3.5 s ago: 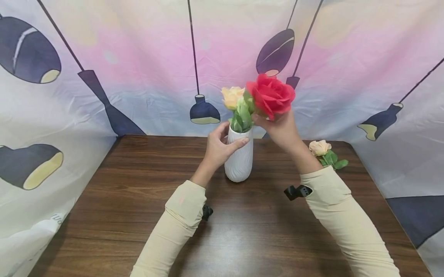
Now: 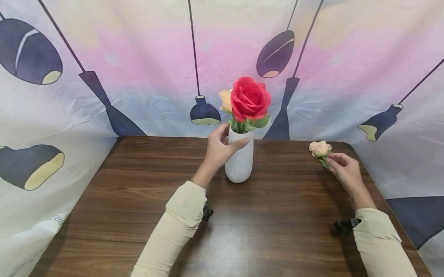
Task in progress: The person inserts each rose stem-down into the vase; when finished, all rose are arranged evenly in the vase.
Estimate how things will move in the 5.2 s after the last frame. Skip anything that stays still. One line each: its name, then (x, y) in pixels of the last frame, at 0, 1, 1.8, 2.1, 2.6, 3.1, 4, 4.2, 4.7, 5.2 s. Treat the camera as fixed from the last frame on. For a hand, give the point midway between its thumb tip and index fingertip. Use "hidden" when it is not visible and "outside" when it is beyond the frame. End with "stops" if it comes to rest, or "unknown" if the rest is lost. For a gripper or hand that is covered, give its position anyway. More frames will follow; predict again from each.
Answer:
peach rose: (325, 162) (329, 168) (325, 167) (324, 160) (316, 139) (319, 120) (357, 88) (357, 86) (345, 82) (347, 77)
right hand: (322, 158) (329, 173) (327, 173) (323, 164) (315, 147) (318, 129) (330, 93) (331, 91) (317, 89) (313, 88)

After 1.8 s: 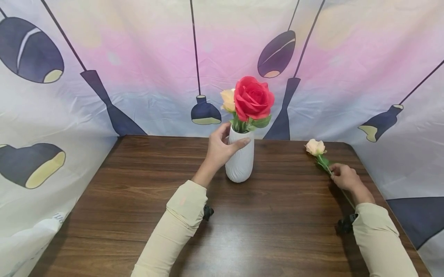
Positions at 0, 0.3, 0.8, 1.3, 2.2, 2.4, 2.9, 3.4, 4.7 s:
peach rose: (327, 167) (326, 159) (320, 137) (327, 118) (360, 88) (359, 86) (347, 82) (349, 78) (286, 96)
right hand: (327, 173) (323, 164) (315, 147) (319, 129) (331, 93) (332, 91) (318, 89) (314, 89) (267, 101)

